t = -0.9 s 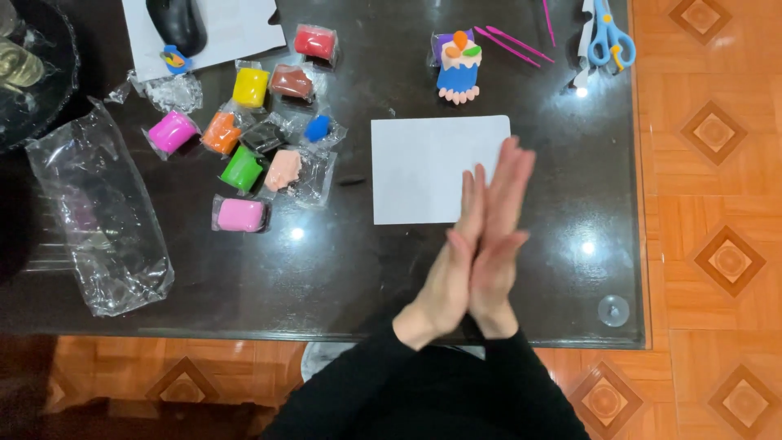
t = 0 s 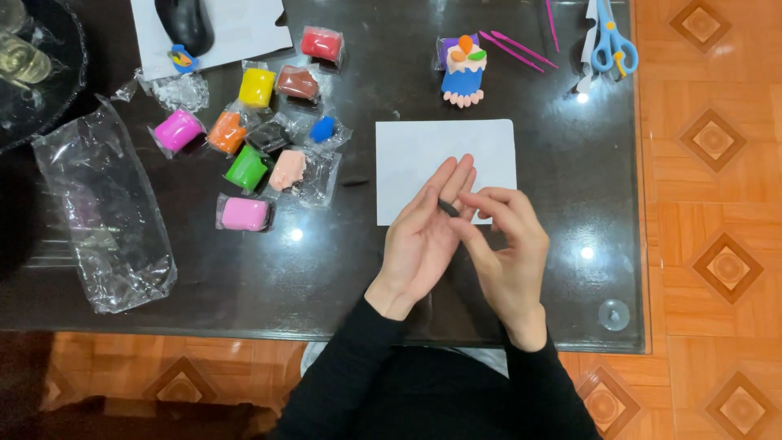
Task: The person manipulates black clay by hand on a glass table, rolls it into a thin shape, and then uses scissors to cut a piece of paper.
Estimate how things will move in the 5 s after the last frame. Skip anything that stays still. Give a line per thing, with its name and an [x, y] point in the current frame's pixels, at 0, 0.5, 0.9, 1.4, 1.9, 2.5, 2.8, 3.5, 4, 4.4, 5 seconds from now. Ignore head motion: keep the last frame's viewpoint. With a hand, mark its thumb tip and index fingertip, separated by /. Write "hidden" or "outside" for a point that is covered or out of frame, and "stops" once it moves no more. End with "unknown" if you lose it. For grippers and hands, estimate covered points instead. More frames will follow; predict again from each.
black clay roll: [448, 208] [467, 216] hidden hidden hidden hidden hidden [484, 210] [470, 204] [466, 225] [452, 269]
left hand: [437, 190]/[457, 161] [455, 201]/[485, 192] [465, 204]/[492, 212] [467, 220]/[474, 217] [490, 250]/[505, 208] [438, 211]/[448, 126] [480, 222]/[480, 142] [442, 189]/[446, 155] [467, 204]/[474, 209] [452, 222]/[464, 217] [457, 298]/[444, 273]
right hand: [453, 217]/[465, 192] [456, 219]/[474, 209] [462, 220]/[471, 211] [478, 215]/[478, 216] [545, 219]/[492, 150] [517, 259]/[483, 163] [519, 248]/[485, 161] [547, 180]/[488, 142] [520, 193]/[469, 164] [499, 224]/[497, 214] [497, 271]/[492, 258]

